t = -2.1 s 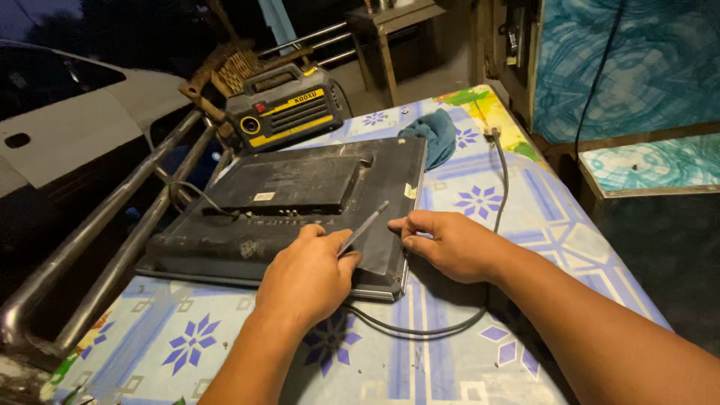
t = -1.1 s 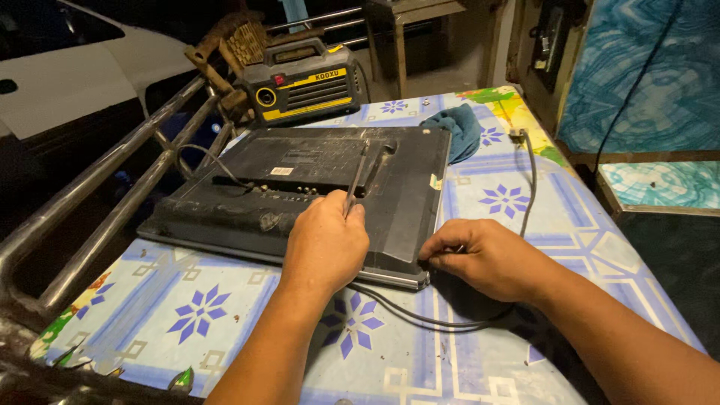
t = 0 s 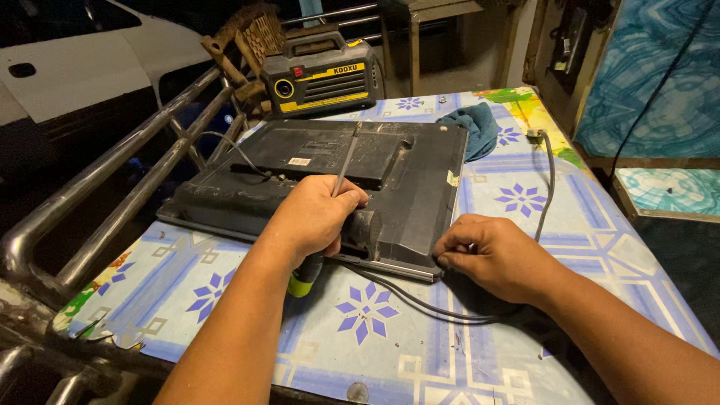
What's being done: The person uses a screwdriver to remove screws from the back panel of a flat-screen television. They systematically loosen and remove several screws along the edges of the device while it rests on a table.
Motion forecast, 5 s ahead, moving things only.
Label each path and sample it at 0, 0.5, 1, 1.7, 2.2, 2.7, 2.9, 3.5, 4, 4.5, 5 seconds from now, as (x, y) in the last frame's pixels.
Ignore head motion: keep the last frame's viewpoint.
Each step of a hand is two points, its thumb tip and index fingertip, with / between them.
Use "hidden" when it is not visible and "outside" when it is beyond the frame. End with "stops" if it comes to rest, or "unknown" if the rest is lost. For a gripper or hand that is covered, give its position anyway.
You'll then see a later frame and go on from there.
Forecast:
green and black screwdriver: (333, 199) (346, 199) (370, 201) (370, 205) (374, 201) (375, 202) (379, 202) (395, 166) (437, 162) (436, 179) (436, 180)
left hand: (356, 194)/(365, 203) (364, 197)/(365, 204) (373, 207)/(365, 212) (374, 208)/(366, 211) (375, 210)/(367, 212) (377, 210)/(368, 213) (374, 216)/(368, 214) (427, 172)/(440, 140) (451, 184)/(449, 172) (445, 196)/(445, 173) (446, 197)/(447, 171)
right hand: (445, 263)/(437, 255) (453, 269)/(439, 263) (443, 268)/(438, 264) (442, 264)/(444, 267) (442, 266)/(436, 263) (435, 265)/(441, 268) (439, 250)/(439, 256) (445, 227)/(447, 218) (443, 232)/(436, 240) (439, 238)/(430, 236) (441, 239)/(431, 236)

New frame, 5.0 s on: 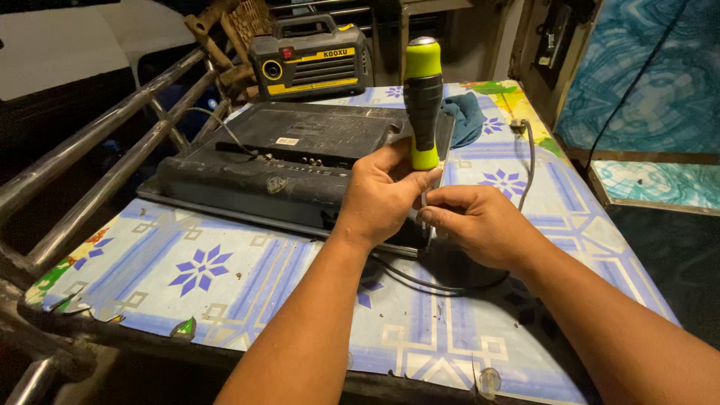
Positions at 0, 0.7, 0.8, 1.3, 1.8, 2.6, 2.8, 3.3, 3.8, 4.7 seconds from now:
green and black screwdriver: (424, 158) (422, 148) (431, 147) (424, 152) (424, 141) (441, 156) (429, 161) (436, 161) (428, 158) (438, 163)
left hand: (434, 172)/(435, 148) (444, 161)/(437, 152) (451, 163)/(449, 148) (448, 147)/(441, 128) (469, 64)/(415, 47) (515, 54)/(490, 69) (478, 39)/(441, 38) (504, 51)/(484, 73) (487, 11)/(458, 57) (496, 118)/(462, 99)

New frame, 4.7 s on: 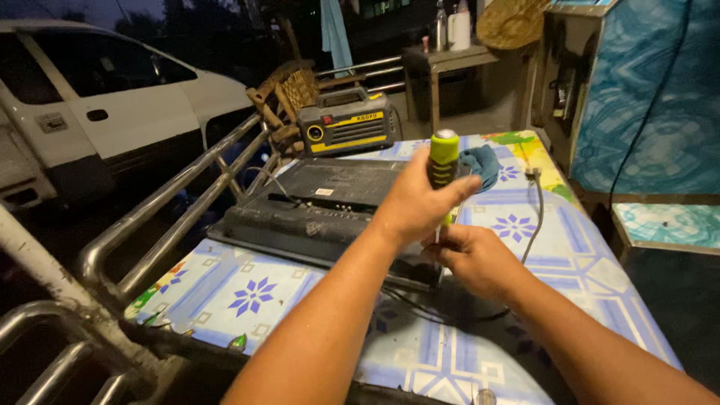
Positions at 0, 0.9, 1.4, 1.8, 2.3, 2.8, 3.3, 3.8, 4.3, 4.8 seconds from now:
green and black screwdriver: (443, 208) (423, 216) (438, 201) (442, 209) (447, 212) (449, 213) (451, 204) (436, 210) (457, 204) (454, 203)
left hand: (479, 176)/(457, 161) (431, 173)/(426, 156) (437, 201)/(448, 195) (445, 243)/(449, 244) (444, 250)/(448, 246) (445, 268)/(438, 262) (442, 264)/(440, 260) (443, 260)/(439, 260) (444, 262)/(444, 259) (445, 261)/(444, 256)
right hand: (435, 254)/(426, 251) (424, 223)/(408, 211) (432, 210)/(440, 202) (440, 218)/(424, 190) (436, 222)/(433, 200) (446, 224)/(430, 198) (438, 212)/(459, 202) (439, 222)/(430, 197) (443, 215)/(457, 198) (446, 215)/(444, 200)

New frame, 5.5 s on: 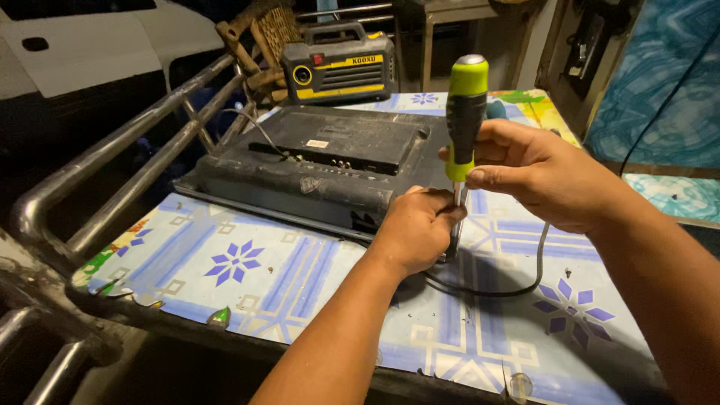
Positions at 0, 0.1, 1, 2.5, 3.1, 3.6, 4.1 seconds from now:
green and black screwdriver: (460, 166) (462, 164) (457, 161) (466, 143) (464, 142) (447, 144) (437, 161)
left hand: (460, 211)/(460, 209) (460, 211)/(460, 209) (459, 213)/(456, 214) (519, 73)/(481, 67) (511, 49)/(497, 42) (496, 2)/(470, 75) (470, 50)/(452, 84)
right hand: (471, 175)/(450, 147) (466, 175)/(443, 152) (461, 171)/(445, 146) (426, 135)/(436, 104) (428, 137)/(432, 113) (413, 163)/(439, 168) (411, 177)/(410, 176)

